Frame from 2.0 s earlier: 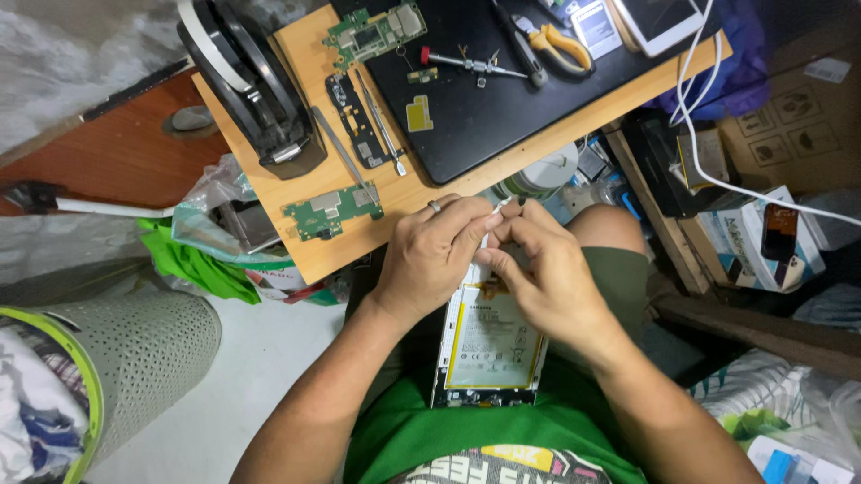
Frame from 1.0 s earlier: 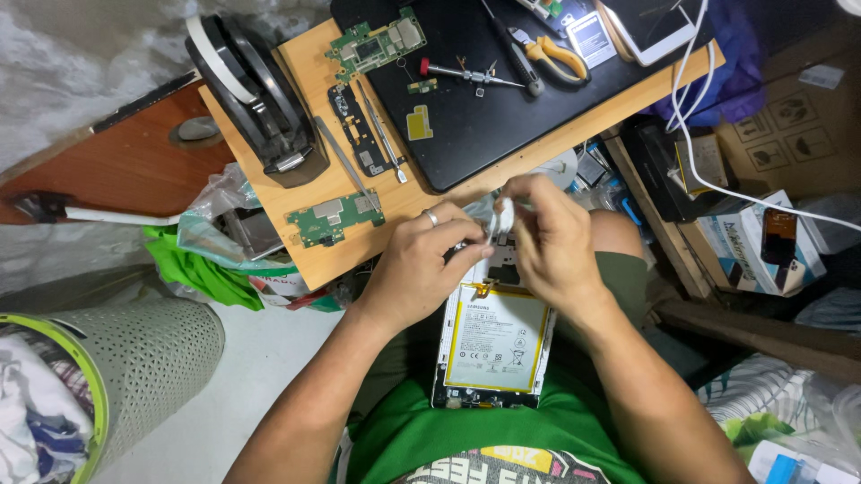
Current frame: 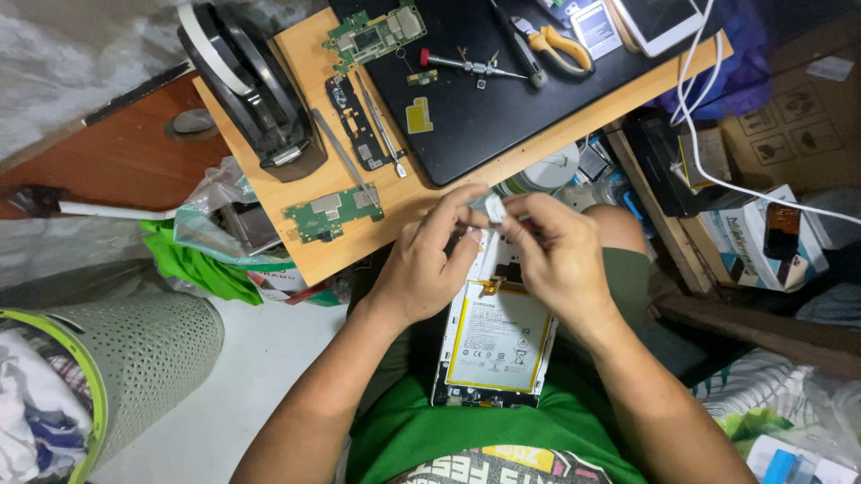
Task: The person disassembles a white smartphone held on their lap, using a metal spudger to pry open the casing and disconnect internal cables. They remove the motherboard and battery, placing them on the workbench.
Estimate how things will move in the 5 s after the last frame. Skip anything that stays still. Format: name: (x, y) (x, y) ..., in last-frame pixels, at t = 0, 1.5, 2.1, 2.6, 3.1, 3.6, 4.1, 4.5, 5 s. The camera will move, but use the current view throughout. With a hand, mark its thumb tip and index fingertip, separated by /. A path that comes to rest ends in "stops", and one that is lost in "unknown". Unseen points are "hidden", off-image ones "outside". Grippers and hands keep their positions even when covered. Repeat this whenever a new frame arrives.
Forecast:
white opened tablet body: (498, 317) (495, 314) (500, 321) (507, 321) (512, 325) (526, 323) (509, 308) (483, 325) (490, 329)
yellow-edged Samsung battery: (499, 339) (497, 336) (501, 338) (507, 338) (511, 340) (522, 340) (503, 333) (481, 348) (488, 352)
small white tape strip: (494, 208) (502, 204) (496, 230) (487, 211) (425, 203) (433, 255) hidden hidden hidden
left hand: (477, 234)/(482, 190) (498, 249)/(488, 222) (491, 238)/(490, 226) (477, 218)/(474, 218) (419, 214)/(412, 221) (424, 260)/(422, 243) (328, 266)/(331, 258) (218, 213)/(219, 208) (229, 194)/(232, 180)
right hand: (502, 223)/(503, 214) (501, 218)/(505, 218) (497, 242)/(507, 233) (484, 259)/(500, 205) (479, 266)/(500, 221) (495, 262)/(524, 211) (484, 256)/(502, 207) (462, 271)/(476, 222) (486, 261)/(486, 223)

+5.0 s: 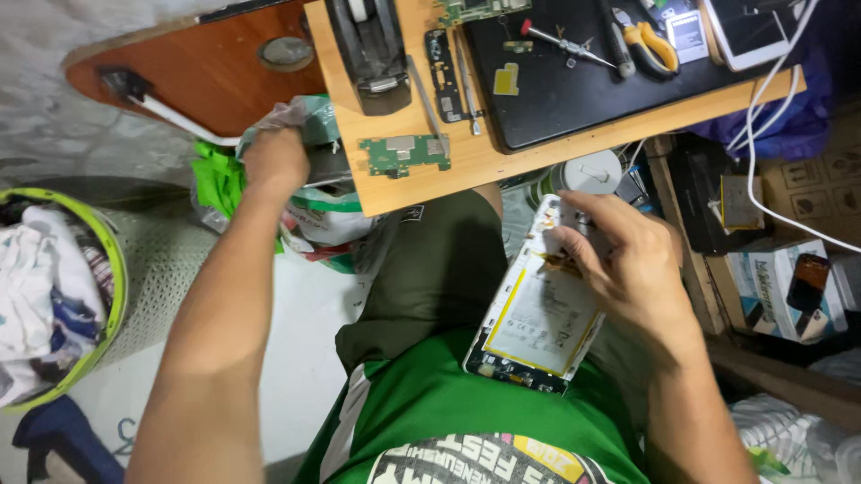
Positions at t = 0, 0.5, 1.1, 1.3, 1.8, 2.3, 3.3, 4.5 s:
white opened tablet body: (546, 298) (534, 291) (524, 280) (527, 281) (525, 280) (525, 279) (529, 218) (436, 230)
yellow-edged Samsung battery: (541, 320) (532, 310) (524, 297) (527, 298) (526, 297) (524, 297) (527, 236) (443, 241)
left hand: (288, 142)/(293, 131) (528, 275)/(527, 224) (522, 267)/(521, 229) (526, 270)/(523, 228) (527, 267)/(527, 231) (521, 246)/(523, 224) (478, 152)/(511, 146) (361, 165)/(412, 157)
right hand: (554, 233)/(563, 195) (576, 201)/(553, 182) (579, 270)/(582, 243) (581, 264)/(585, 251) (587, 268)/(597, 235) (583, 253)/(587, 235) (557, 294)/(550, 272) (538, 346)/(513, 309)

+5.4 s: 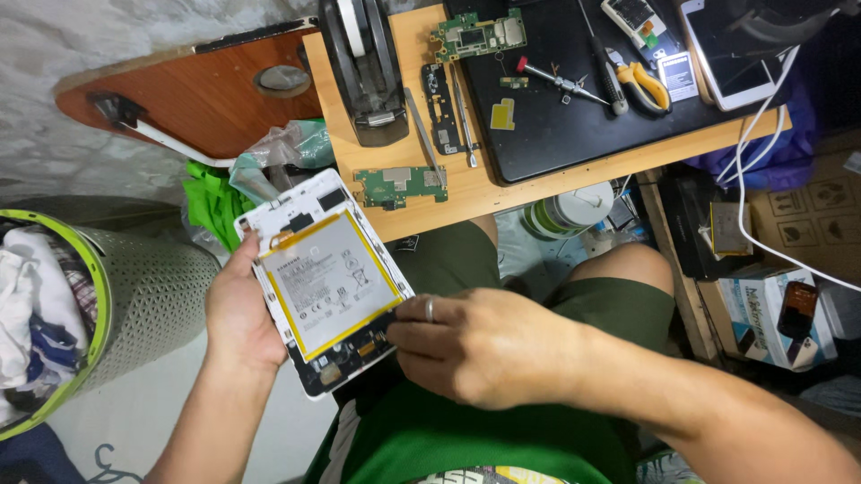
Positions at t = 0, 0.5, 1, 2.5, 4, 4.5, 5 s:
white opened tablet body: (324, 278) (289, 193) (293, 147) (368, 223) (524, 320) (529, 289) (528, 320)
yellow-edged Samsung battery: (331, 285) (298, 200) (298, 149) (381, 240) (543, 321) (542, 281) (533, 316)
left hand: (255, 233)/(295, 218) (205, 139)/(250, 125) (192, 97)/(234, 79) (280, 205)/(314, 178) (489, 285)/(506, 267) (480, 314)/(488, 277) (510, 273)/(519, 259)
right hand: (431, 373)/(411, 352) (415, 292)/(400, 278) (464, 69)/(462, 62) (451, 79)/(446, 64) (573, 270)/(558, 253) (590, 252)/(600, 217) (578, 246)/(562, 224)

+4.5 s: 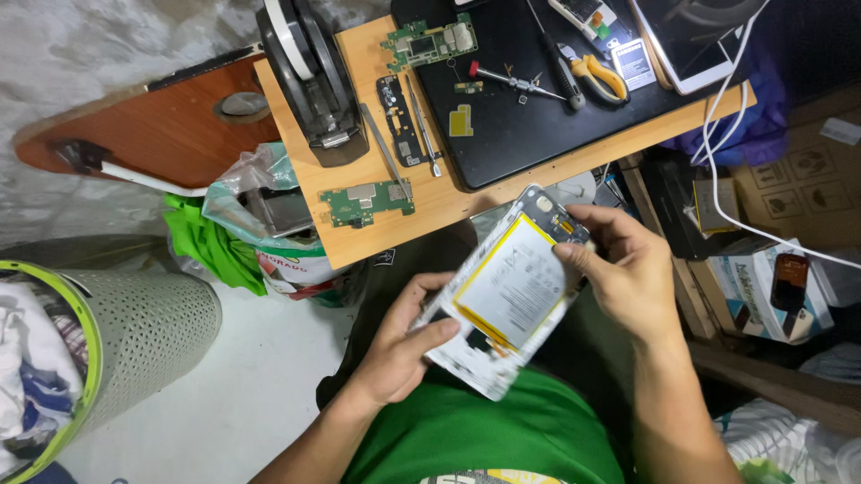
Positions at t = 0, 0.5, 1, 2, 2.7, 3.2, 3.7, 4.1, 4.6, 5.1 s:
white opened tablet body: (502, 292) (499, 326) (488, 320) (459, 235) (472, 244) (478, 247) (500, 243) (514, 224) (513, 225) (493, 287)
yellow-edged Samsung battery: (514, 282) (505, 321) (489, 315) (465, 225) (470, 232) (479, 237) (501, 231) (515, 216) (514, 217) (495, 276)
left hand: (452, 324)/(459, 284) (477, 280)/(486, 265) (451, 274)/(464, 258) (411, 175)/(421, 162) (424, 178)/(435, 164) (419, 190)/(441, 185) (446, 262)/(466, 210) (474, 285)/(478, 236) (472, 287)/(472, 235) (446, 318)/(449, 280)
right hand: (560, 248)/(568, 211) (543, 246)/(526, 225) (535, 315)/(527, 274) (515, 302)/(518, 271) (565, 259)/(543, 247) (533, 285)/(521, 269) (549, 280)/(538, 262) (558, 274)/(546, 252) (556, 278)/(545, 254) (524, 310)/(511, 296)

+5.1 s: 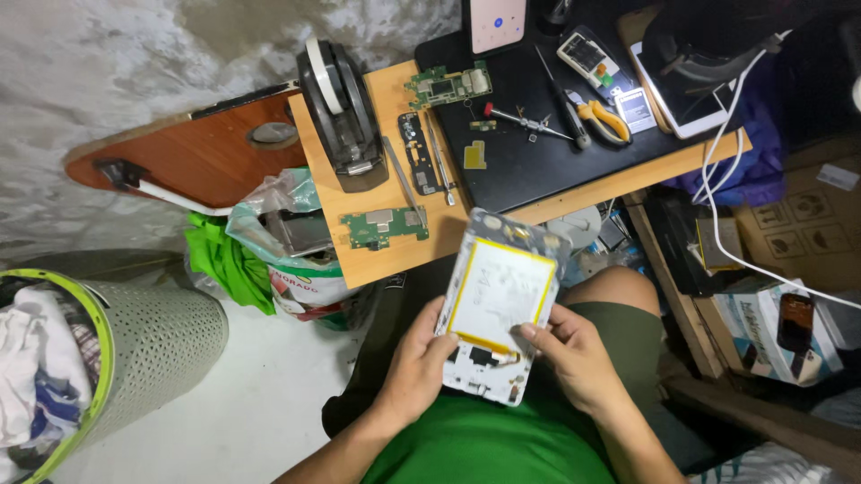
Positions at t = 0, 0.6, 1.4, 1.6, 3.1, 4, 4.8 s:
white opened tablet body: (499, 307) (503, 340) (488, 326) (489, 326) (517, 234) (526, 233) (512, 234)
yellow-edged Samsung battery: (502, 296) (508, 326) (493, 313) (493, 312) (519, 224) (530, 224) (509, 219)
metal spudger: (440, 160) (440, 160) (425, 137) (425, 138) (556, 355) (513, 348) (544, 381)
left hand: (454, 334)/(458, 298) (463, 338)/(469, 310) (445, 338)/(449, 302) (447, 338)/(450, 302) (465, 279)/(461, 230) (469, 301)/(471, 237) (475, 299)/(468, 244)
right hand: (529, 330)/(516, 316) (442, 197)/(443, 190) (443, 166)/(449, 176) (439, 168)/(449, 172) (531, 345)/(532, 330) (497, 351)/(504, 342) (508, 335)/(523, 336)

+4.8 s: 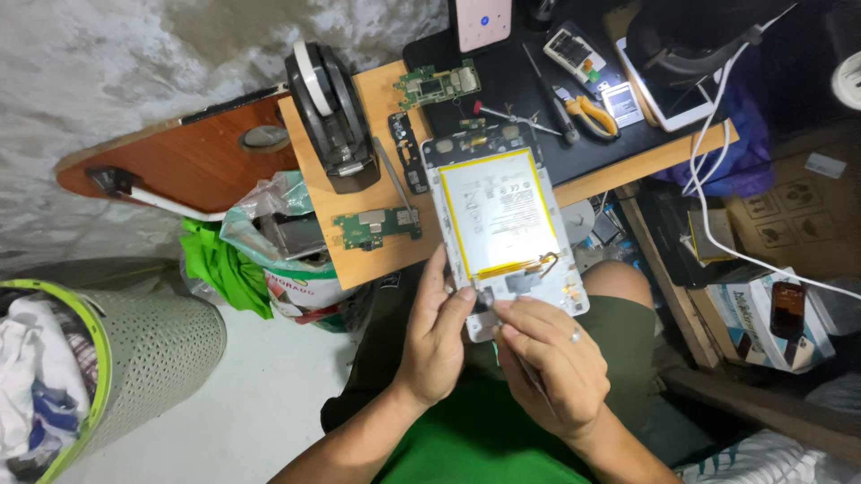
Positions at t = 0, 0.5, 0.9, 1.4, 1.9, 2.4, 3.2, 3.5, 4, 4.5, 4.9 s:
white opened tablet body: (503, 229) (483, 226) (474, 230) (481, 257) (490, 274) (489, 283) (496, 332) (493, 326) (479, 338) (463, 346) (447, 349)
yellow-edged Samsung battery: (499, 214) (481, 214) (475, 219) (481, 253) (488, 274) (490, 280) (498, 323) (496, 321) (483, 335) (463, 346) (445, 353)
metal spudger: (525, 360) (619, 320) (579, 336) (654, 287) (631, 258) (624, 267) (604, 272) (590, 276) (573, 282) (484, 174) (420, 133)
left hand: (467, 294)/(460, 240) (450, 294)/(442, 238) (450, 308)/(446, 250) (451, 322)/(456, 274) (455, 337)/(461, 287) (455, 348)/(462, 296) (483, 343)/(468, 300) (511, 342)/(481, 257) (491, 295)/(481, 281) (443, 282)/(449, 298) (409, 290)/(424, 305)
right hand: (500, 327)/(514, 327) (590, 295)/(608, 294) (558, 304)/(574, 307) (620, 276)/(637, 269) (599, 245)/(613, 238) (588, 253)/(603, 247) (581, 279)/(580, 274) (574, 281)/(571, 280) (556, 290)/(551, 288) (487, 209)/(496, 199) (433, 168)/(433, 157)

